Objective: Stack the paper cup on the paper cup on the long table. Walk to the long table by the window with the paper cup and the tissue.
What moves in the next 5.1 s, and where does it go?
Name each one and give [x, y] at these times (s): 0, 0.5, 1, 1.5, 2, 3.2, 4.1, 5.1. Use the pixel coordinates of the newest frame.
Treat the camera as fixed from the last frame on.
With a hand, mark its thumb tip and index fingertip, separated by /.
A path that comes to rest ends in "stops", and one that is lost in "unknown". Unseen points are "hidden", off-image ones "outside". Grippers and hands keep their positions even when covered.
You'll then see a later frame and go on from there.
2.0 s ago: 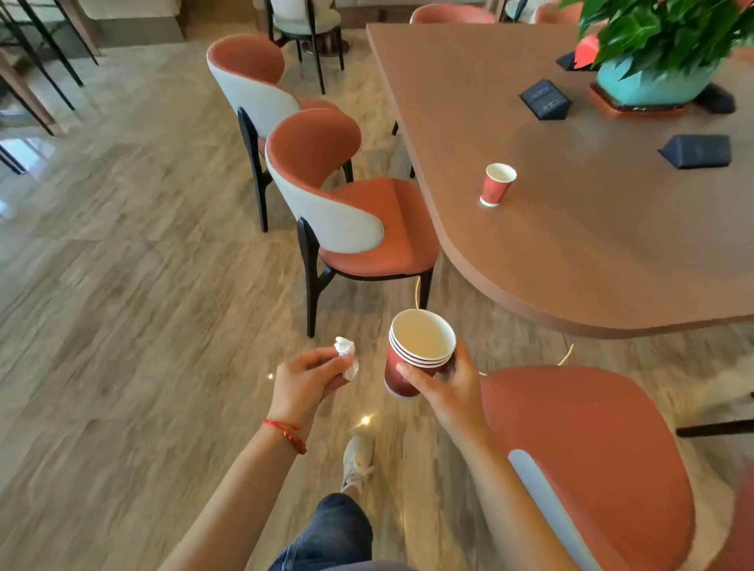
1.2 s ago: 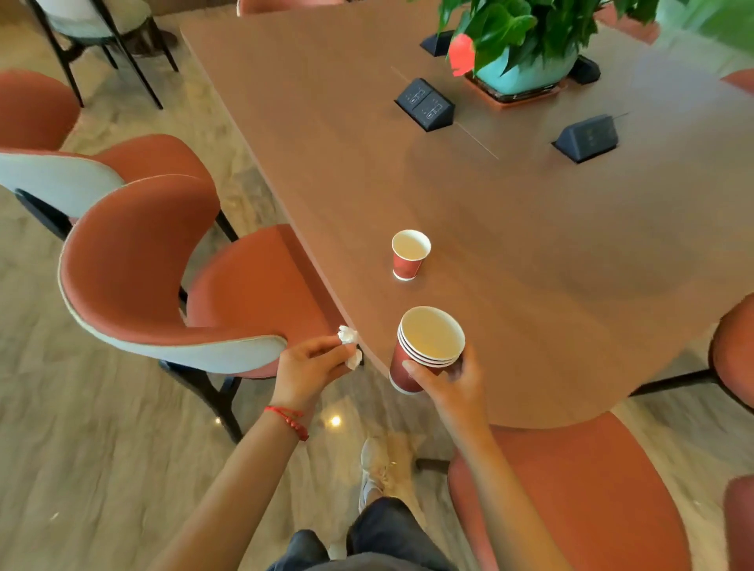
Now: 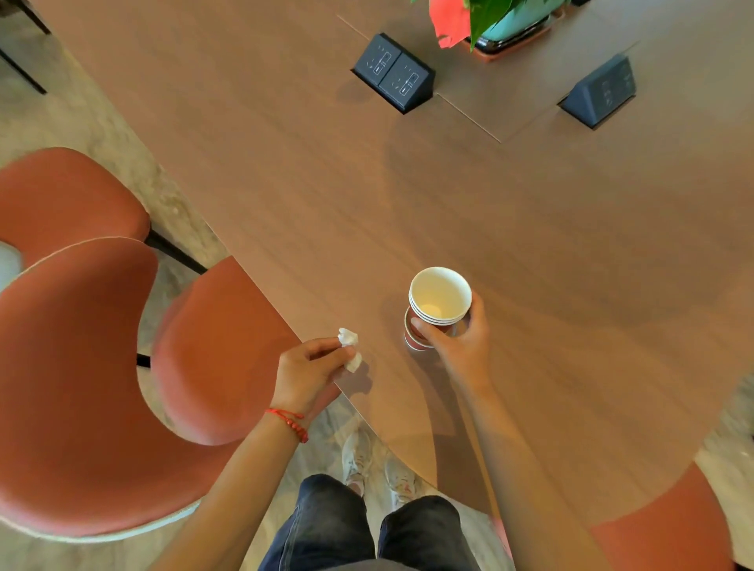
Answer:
crumpled white tissue: [350, 347] [353, 345] [340, 336] [305, 356] [184, 555] hidden hidden hidden
stack of red paper cups: [438, 301] [429, 320] [422, 316] [383, 308] [243, 422] outside hidden hidden
red paper cup: [417, 332] [417, 332] [409, 338] [378, 337] [261, 452] outside hidden hidden
left hand: [352, 350]/[352, 343] [354, 347]/[353, 340] [342, 337]/[341, 331] [309, 357]/[307, 352] [195, 546]/[192, 552] unknown
right hand: [411, 321]/[447, 287] [399, 341]/[438, 303] [393, 336]/[429, 301] [363, 344]/[381, 299] [248, 478]/[235, 410] outside unknown

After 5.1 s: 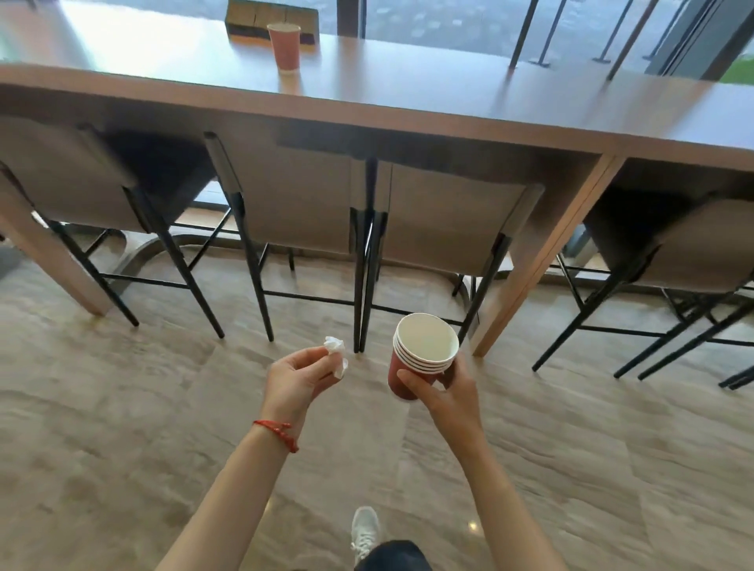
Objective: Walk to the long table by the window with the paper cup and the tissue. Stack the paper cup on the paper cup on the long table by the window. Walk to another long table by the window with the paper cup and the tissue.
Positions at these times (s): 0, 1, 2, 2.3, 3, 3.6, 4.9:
crumpled white tissue: [336, 354] [300, 119] [272, 43] [267, 47] [263, 48] [278, 38] [566, 167]
stack of red paper cups: [423, 350] [353, 121] outside outside [287, 36] [317, 27] [620, 186]
red paper cup: [409, 378] [342, 138] [301, 5] [288, 11] hidden hidden hidden
red paper cup: [285, 47] [285, 47] [285, 47] [285, 47] [285, 47] [309, 39] [587, 205]
left hand: [341, 354]/[341, 351] [302, 112]/[305, 121] [275, 40]/[274, 43] [269, 45]/[267, 47] [266, 45]/[266, 50] [280, 39]/[282, 38] [568, 167]/[569, 168]
right hand: [396, 378]/[424, 343] [337, 137]/[354, 114] outside outside [278, 47]/[288, 31] [307, 38]/[318, 27] [591, 182]/[630, 187]

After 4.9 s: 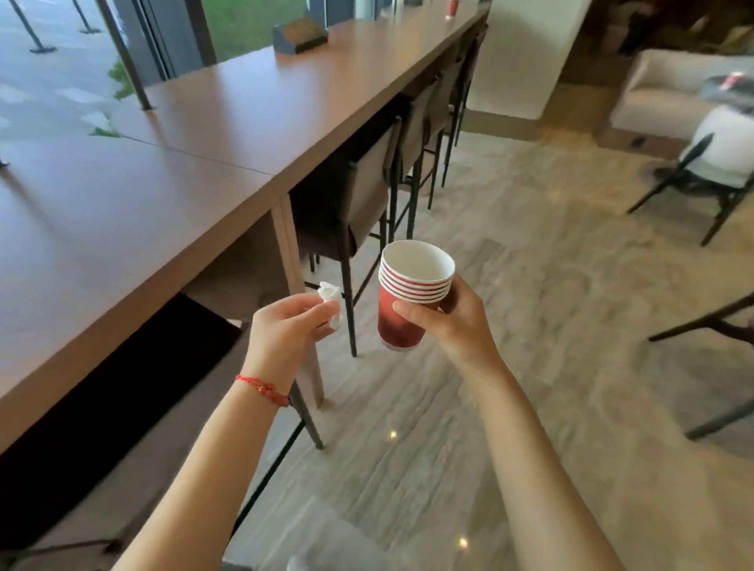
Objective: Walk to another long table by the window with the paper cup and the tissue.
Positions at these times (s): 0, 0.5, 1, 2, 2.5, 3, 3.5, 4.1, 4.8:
crumpled white tissue: [331, 300] [435, 239] [485, 193] [511, 99] [524, 89] [531, 69] [530, 53] [542, 39] [536, 29]
stack of red paper cups: [415, 283] [512, 245] [548, 201] [557, 98] [562, 88] [560, 70] [558, 52] [568, 36] [555, 28]
red paper cup: [403, 321] [494, 275] [530, 225] [545, 117] [552, 103] [552, 83] [551, 64] [562, 47] [550, 37]
left hand: [334, 299]/[336, 298] [437, 239]/[440, 239] [485, 196]/[488, 195] [511, 100]/[513, 100] [524, 91]/[525, 89] [531, 70]/[533, 69] [530, 54]/[531, 53] [542, 41]/[544, 39] [535, 31]/[537, 29]
right hand: [396, 308]/[411, 270] [493, 258]/[513, 239] [530, 208]/[547, 199] [546, 105]/[557, 96] [552, 94]/[562, 87] [551, 75]/[560, 70] [551, 54]/[557, 53] [563, 38]/[567, 37] [550, 30]/[554, 29]

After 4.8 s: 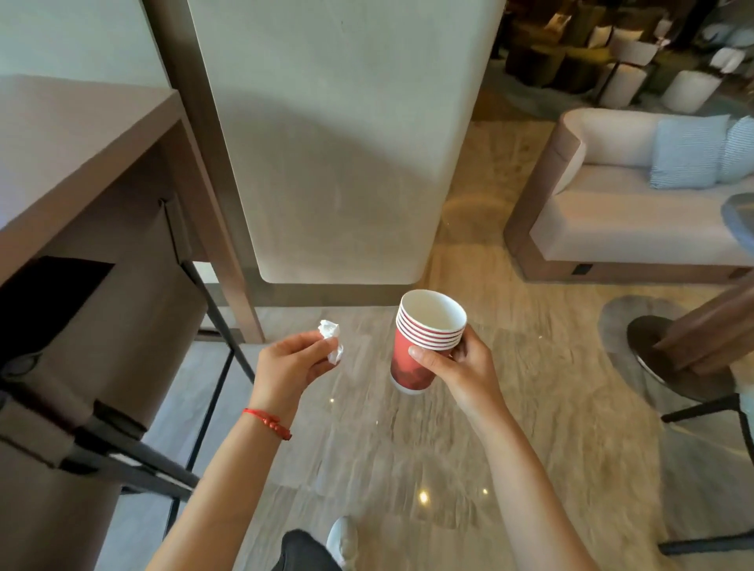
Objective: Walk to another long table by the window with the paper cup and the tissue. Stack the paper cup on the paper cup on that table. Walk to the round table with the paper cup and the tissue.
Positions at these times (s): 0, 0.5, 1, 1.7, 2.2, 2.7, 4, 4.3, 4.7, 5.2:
crumpled white tissue: [332, 338] [274, 259] [183, 257] outside outside outside outside outside outside outside
stack of red paper cups: [429, 328] [351, 231] [234, 202] [43, 301] outside hidden hidden hidden hidden outside
red paper cup: [413, 365] [346, 260] [248, 229] [91, 328] outside hidden hidden hidden hidden hidden
left hand: [333, 338]/[337, 344] [276, 260]/[280, 259] [183, 253]/[188, 254] outside outside outside outside outside unknown
right hand: [409, 354]/[425, 322] [339, 255]/[347, 229] [240, 224]/[222, 202] [75, 333]/[25, 296] outside unknown

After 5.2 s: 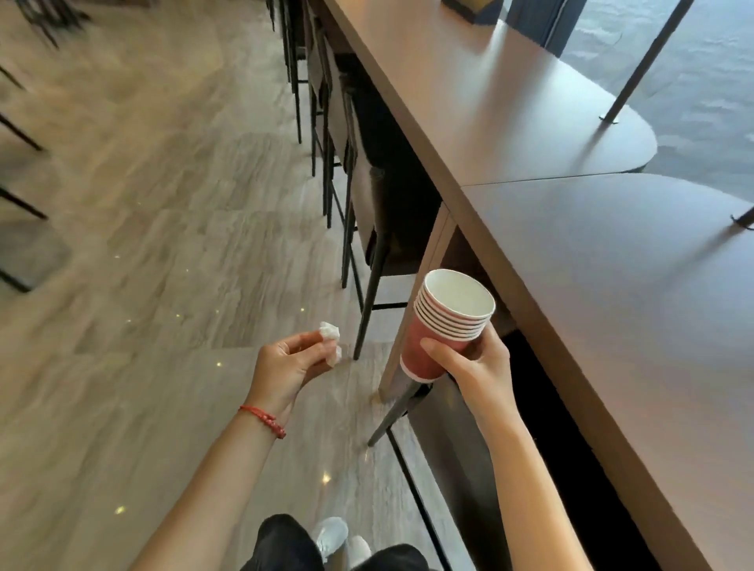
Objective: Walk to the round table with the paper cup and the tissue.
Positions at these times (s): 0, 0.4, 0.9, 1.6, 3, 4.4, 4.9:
crumpled white tissue: [331, 340] [201, 429] outside outside hidden hidden hidden
stack of red paper cups: [451, 311] [297, 347] outside outside hidden hidden hidden
red paper cup: [429, 351] [284, 404] outside outside hidden hidden hidden
left hand: [335, 345]/[334, 336] [204, 431]/[202, 421] outside outside unknown
right hand: [421, 344]/[447, 302] [285, 399]/[292, 344] outside outside unknown

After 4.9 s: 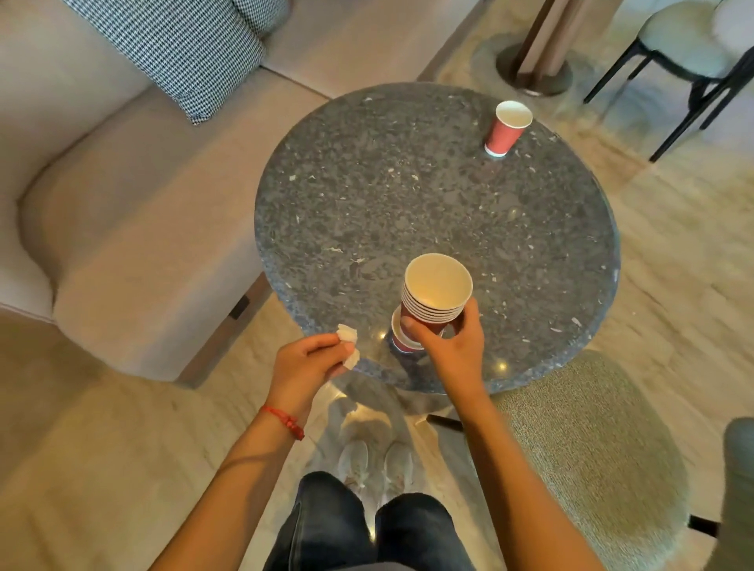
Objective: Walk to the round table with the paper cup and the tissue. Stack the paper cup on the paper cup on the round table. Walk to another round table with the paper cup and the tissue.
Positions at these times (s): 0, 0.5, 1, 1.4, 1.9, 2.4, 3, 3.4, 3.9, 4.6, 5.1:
crumpled white tissue: [349, 344] [361, 337] [370, 341] [443, 366] [628, 526] outside outside outside outside outside outside
stack of red paper cups: [436, 292] [423, 319] [437, 320] [532, 387] outside outside outside outside outside outside outside
red paper cup: [406, 333] [406, 333] [422, 344] [490, 400] outside outside outside outside outside outside outside
left hand: [349, 345]/[348, 334] [361, 336]/[360, 328] [372, 343]/[371, 333] [444, 369]/[446, 361] [625, 531]/[635, 528] outside outside outside outside outside outside
right hand: [404, 321]/[443, 284] [393, 346]/[430, 306] [401, 346]/[438, 316] [481, 399]/[528, 381] outside outside outside outside outside outside outside

